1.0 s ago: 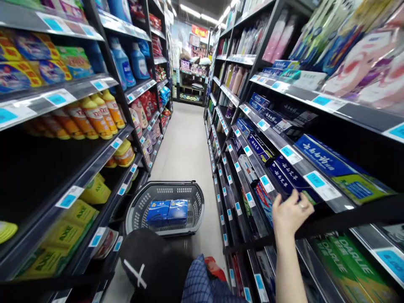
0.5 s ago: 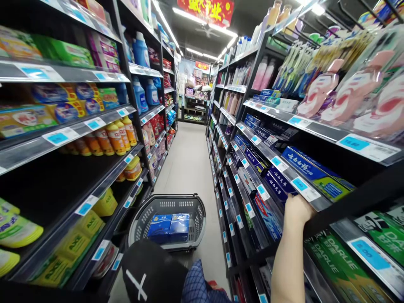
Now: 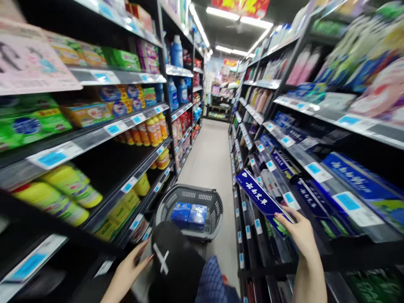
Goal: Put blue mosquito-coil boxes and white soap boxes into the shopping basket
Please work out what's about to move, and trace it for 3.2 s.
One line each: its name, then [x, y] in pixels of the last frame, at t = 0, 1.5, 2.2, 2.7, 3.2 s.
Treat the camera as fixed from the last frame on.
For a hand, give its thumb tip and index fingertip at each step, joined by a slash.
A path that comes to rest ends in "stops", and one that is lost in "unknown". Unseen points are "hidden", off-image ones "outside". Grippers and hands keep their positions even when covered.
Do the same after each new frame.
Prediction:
dark blue toothpaste box: [263, 201] [186, 208] [185, 207] [190, 206] [195, 214]
left hand: [154, 253]/[153, 240] [158, 198]/[160, 218] [155, 199]/[154, 202] [153, 228]/[146, 204] [146, 232]/[144, 228]
right hand: [272, 210]/[277, 208] [204, 192]/[202, 213] [203, 202]/[202, 200] [212, 209]/[210, 192] [223, 219]/[221, 225]

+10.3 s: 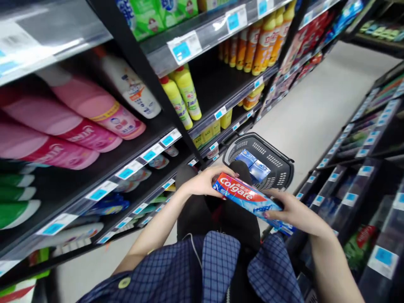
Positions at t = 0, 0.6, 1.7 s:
red and blue Colgate toothpaste box: [252, 202] [242, 178] [243, 184]
left hand: [226, 201]/[237, 175] [212, 181]/[210, 162] [213, 186]/[212, 167]
right hand: [263, 213]/[257, 194] [277, 193]/[273, 177] [270, 204]/[270, 188]

